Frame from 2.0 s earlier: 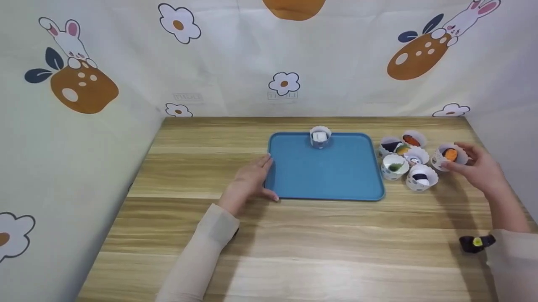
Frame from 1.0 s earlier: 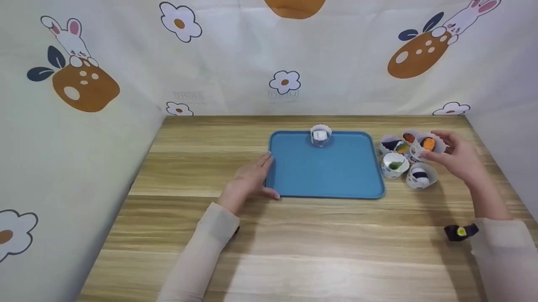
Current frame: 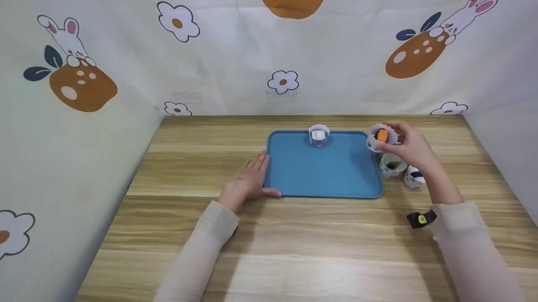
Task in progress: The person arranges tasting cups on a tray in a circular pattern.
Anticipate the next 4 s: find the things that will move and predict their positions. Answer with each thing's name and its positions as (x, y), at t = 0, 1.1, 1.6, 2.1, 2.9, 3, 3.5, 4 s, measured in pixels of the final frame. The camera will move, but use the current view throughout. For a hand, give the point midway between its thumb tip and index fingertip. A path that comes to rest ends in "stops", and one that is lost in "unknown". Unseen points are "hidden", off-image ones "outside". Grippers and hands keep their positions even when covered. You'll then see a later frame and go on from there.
paper cup with orange salmon sushi: (382, 138) (354, 141) (347, 142) (344, 143) (341, 144) stops
right hand: (378, 137) (349, 140) (344, 141) (340, 141) (337, 142) stops

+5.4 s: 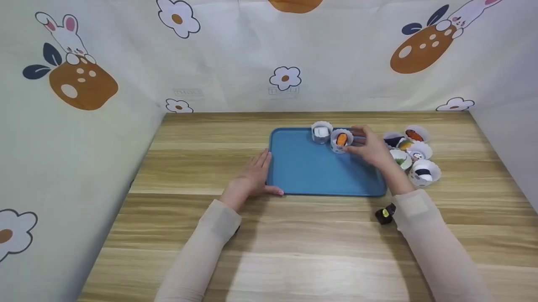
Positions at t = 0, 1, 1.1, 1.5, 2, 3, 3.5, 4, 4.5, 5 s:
right hand: (345, 140) (362, 142) (365, 142) (377, 142) (397, 142) (425, 152) (431, 159) (432, 163) (430, 166) (427, 169)

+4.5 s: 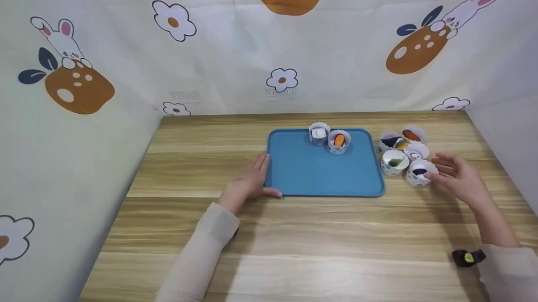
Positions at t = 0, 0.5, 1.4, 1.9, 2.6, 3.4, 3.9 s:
right hand: (427, 166) (424, 169) (419, 172) stops

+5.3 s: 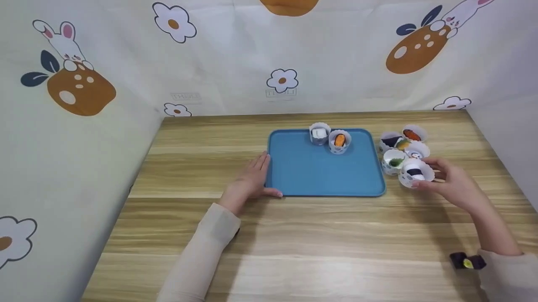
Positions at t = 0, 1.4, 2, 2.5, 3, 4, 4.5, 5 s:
paper cup with black-banded white sushi: (416, 174) (377, 167) (366, 165) (357, 163) (353, 161) (349, 161) stops
right hand: (413, 174) (373, 168) (362, 166) (354, 163) (350, 161) (346, 161) stops

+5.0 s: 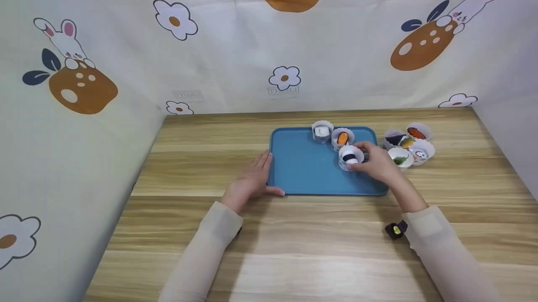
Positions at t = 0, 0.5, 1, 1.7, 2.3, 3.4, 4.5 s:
right hand: (348, 159) (349, 159) (352, 156) (361, 154) (377, 148) (414, 137) (431, 138)

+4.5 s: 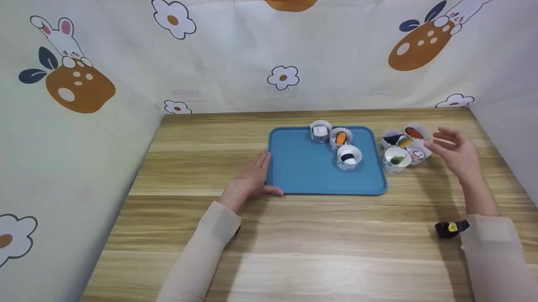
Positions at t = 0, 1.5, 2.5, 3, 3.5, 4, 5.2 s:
paper cup with panda-face rice ball: (419, 153) (418, 152) (423, 153) (426, 154) (429, 154) (429, 156) (418, 164)
right hand: (428, 138) (416, 151) (419, 151) (423, 153) (427, 154) (427, 158) (417, 163)

